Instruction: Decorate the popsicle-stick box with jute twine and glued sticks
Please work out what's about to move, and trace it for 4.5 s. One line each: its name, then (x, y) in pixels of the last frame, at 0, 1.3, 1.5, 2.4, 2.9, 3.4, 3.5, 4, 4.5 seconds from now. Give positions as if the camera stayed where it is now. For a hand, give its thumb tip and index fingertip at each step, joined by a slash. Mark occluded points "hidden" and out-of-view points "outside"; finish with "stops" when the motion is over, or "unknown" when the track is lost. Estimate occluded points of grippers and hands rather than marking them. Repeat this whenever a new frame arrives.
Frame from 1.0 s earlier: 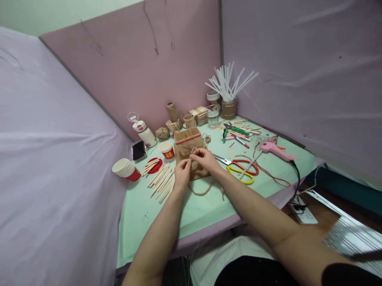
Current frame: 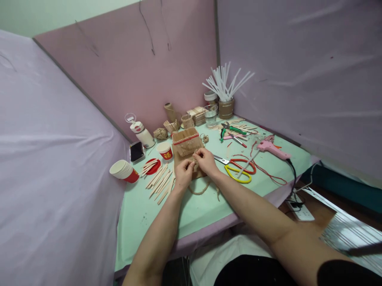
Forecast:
left hand: (195, 162)/(195, 166) (187, 158)/(187, 162) (186, 159)/(186, 162) (188, 160)/(191, 160) (186, 160)/(189, 160) (186, 160)/(188, 159) (186, 160)/(188, 158) stops

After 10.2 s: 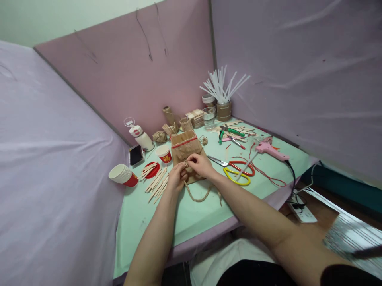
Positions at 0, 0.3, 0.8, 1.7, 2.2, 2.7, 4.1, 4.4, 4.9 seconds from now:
right hand: (187, 162)/(188, 163) (187, 162)/(188, 164) (191, 158)/(192, 161) (189, 161)/(187, 157) (189, 162)/(190, 162) (189, 160)/(192, 163) (190, 155)/(193, 161) stops

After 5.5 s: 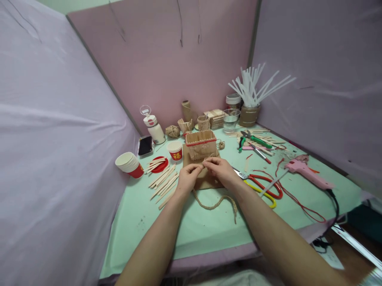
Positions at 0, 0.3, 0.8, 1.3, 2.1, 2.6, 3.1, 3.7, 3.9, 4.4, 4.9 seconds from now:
left hand: (203, 166)/(205, 168) (202, 165)/(202, 167) (204, 168)/(203, 168) (201, 164)/(200, 165) (201, 165)/(199, 169) (206, 169)/(206, 172) (203, 166)/(204, 169) (212, 171)/(211, 176) (210, 170)/(211, 173) (201, 163)/(201, 164) (204, 167)/(203, 168)
right hand: (204, 162)/(203, 165) (203, 162)/(204, 165) (205, 162)/(206, 166) (204, 161)/(202, 163) (202, 164)/(201, 166) (215, 153)/(216, 158) (206, 159)/(207, 162) (217, 155)/(218, 159) (216, 153)/(217, 157) (204, 162)/(203, 165) (206, 162)/(205, 164)

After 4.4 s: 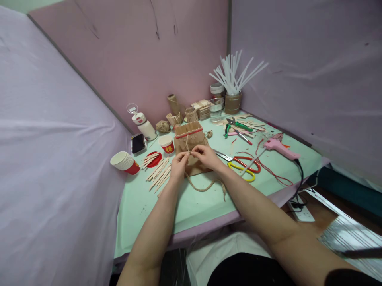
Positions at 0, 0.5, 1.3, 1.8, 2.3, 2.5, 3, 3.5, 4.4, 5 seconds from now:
right hand: (192, 151)/(192, 154) (194, 151)/(193, 153) (195, 150)/(194, 153) (195, 152)/(193, 154) (197, 152)/(195, 153) (201, 150)/(199, 152) (202, 149)/(199, 140) (193, 152)/(192, 154) (193, 150)/(193, 152) (192, 151)/(192, 155)

